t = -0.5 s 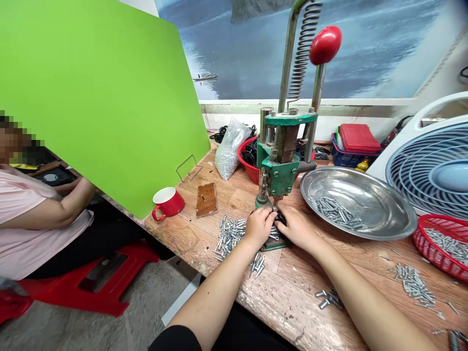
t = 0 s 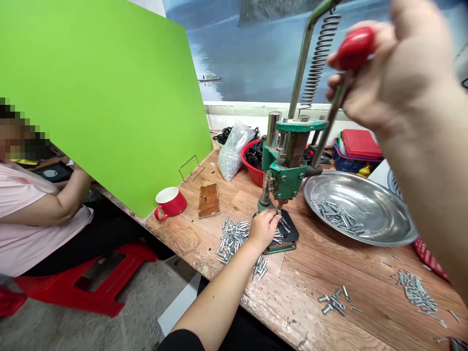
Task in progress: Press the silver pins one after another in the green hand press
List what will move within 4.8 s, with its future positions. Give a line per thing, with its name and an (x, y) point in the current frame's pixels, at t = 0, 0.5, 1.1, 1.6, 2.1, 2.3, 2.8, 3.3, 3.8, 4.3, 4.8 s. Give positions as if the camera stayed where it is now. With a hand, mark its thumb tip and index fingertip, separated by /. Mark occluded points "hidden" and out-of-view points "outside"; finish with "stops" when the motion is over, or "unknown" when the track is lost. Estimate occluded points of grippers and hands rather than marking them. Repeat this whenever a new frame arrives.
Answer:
press lever with red knob: (345, 158) (354, 273) (307, 239) (329, 259) (337, 123) (342, 53) stops
silver pin: hidden hidden hidden hidden hidden hidden hidden (258, 229) (259, 225) (258, 230) (264, 221)
left hand: (280, 216)/(282, 213) (280, 218)/(282, 212) (281, 221)/(280, 209) (265, 217)/(266, 209) (254, 231)/(253, 223) (247, 232)/(247, 227) (248, 227)/(247, 227) (259, 235)/(259, 226) (258, 231)/(260, 223) (256, 227)/(260, 225) (265, 223)/(267, 219)

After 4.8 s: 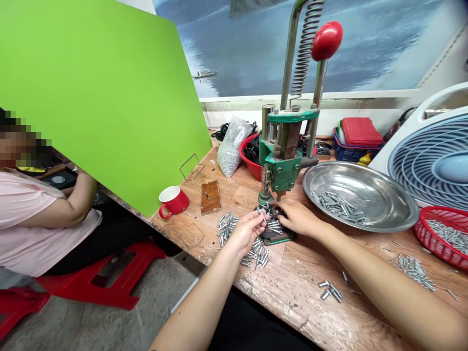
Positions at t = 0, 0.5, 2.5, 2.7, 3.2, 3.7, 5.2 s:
press lever with red knob: (327, 41) (327, 41) (371, 263) (323, 243) (329, 244) (390, 35) (328, 40)
silver pin: (263, 214) (273, 201) (276, 211) (276, 212) (276, 212) (275, 211) hidden
left hand: (264, 216)/(265, 212) (276, 203)/(277, 200) (278, 214)/(279, 205) (277, 214)/(280, 206) (272, 215)/(271, 196) (246, 228)/(242, 225) (242, 230)/(244, 230)
right hand: (279, 216)/(271, 205) (279, 214)/(275, 201) (323, 221)/(322, 220) (303, 208)/(304, 209) (321, 231)/(324, 208) (420, 72)/(359, 66) (342, 273)/(344, 270)

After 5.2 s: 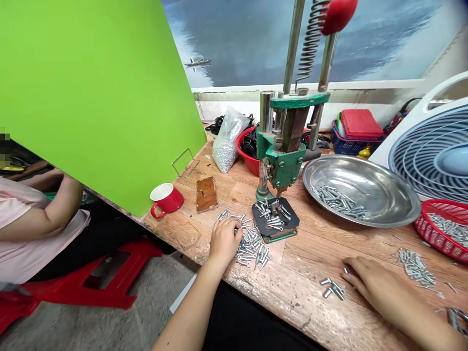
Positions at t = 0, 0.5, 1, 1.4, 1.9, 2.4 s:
silver pin: hidden hidden hidden (247, 221) (261, 212) (261, 210)
left hand: (241, 229)/(243, 228) (244, 227)/(247, 224) (245, 227)/(245, 226) (245, 225)/(250, 223) (260, 214)/(264, 211) (261, 212)/(265, 209)
right hand: (345, 270)/(346, 267) (324, 254)/(319, 251) (283, 214)/(279, 211) (278, 212)/(276, 210) (280, 212)/(274, 200) (280, 212)/(276, 199)

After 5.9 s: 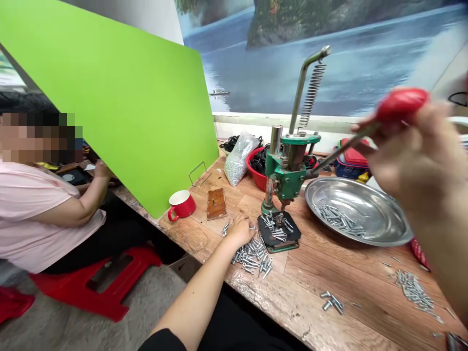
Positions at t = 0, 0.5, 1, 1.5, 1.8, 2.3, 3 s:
press lever with red knob: (401, 105) (327, 82) stops
silver pin: hidden hidden (272, 228) (276, 229) (272, 227) (269, 226) (279, 209)
left hand: (255, 231)/(253, 228) (260, 225)/(263, 230) (271, 226)/(275, 227) (275, 227)/(278, 227) (273, 226)/(276, 226) (270, 227)/(273, 227) (282, 212)/(285, 210)
right hand: (430, 98)/(369, 89) (290, 210)/(288, 210) (322, 209)/(323, 212) (327, 292)/(319, 295) (301, 239)/(293, 235) (283, 222)/(280, 221) (283, 223)/(280, 210)

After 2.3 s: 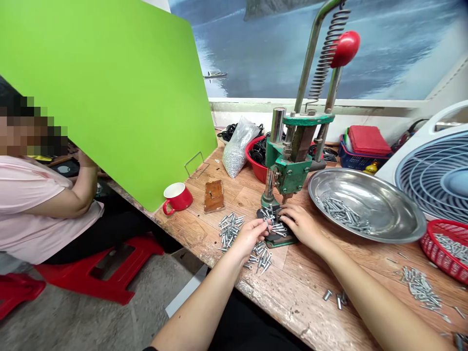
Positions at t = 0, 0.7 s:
silver pin: (268, 221) (279, 204)
left hand: (269, 223)/(272, 222) (281, 206)/(284, 205)
right hand: (283, 217)/(279, 216) (283, 218)/(280, 204)

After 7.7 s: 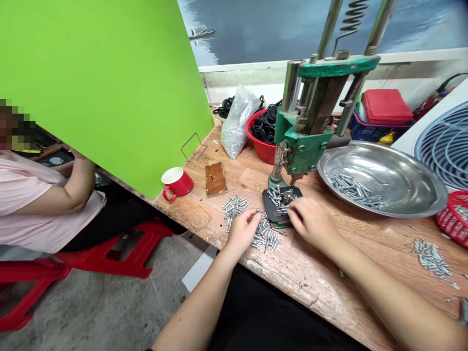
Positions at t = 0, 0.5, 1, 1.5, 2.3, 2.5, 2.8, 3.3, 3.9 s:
silver pin: hidden hidden hidden (273, 194) (269, 190) (271, 189) (284, 188) (287, 189) (287, 191)
left hand: (260, 215)/(262, 212) (266, 226)/(270, 226) (290, 219)/(292, 221) (274, 200)/(279, 197) (270, 191)/(272, 190) (273, 189)/(275, 190) (285, 188)/(287, 185) (286, 189)/(289, 186) (287, 192)/(287, 189)
right hand: (288, 214)/(287, 210) (290, 232)/(286, 230) (298, 228)/(291, 213) (289, 200)/(285, 190) stops

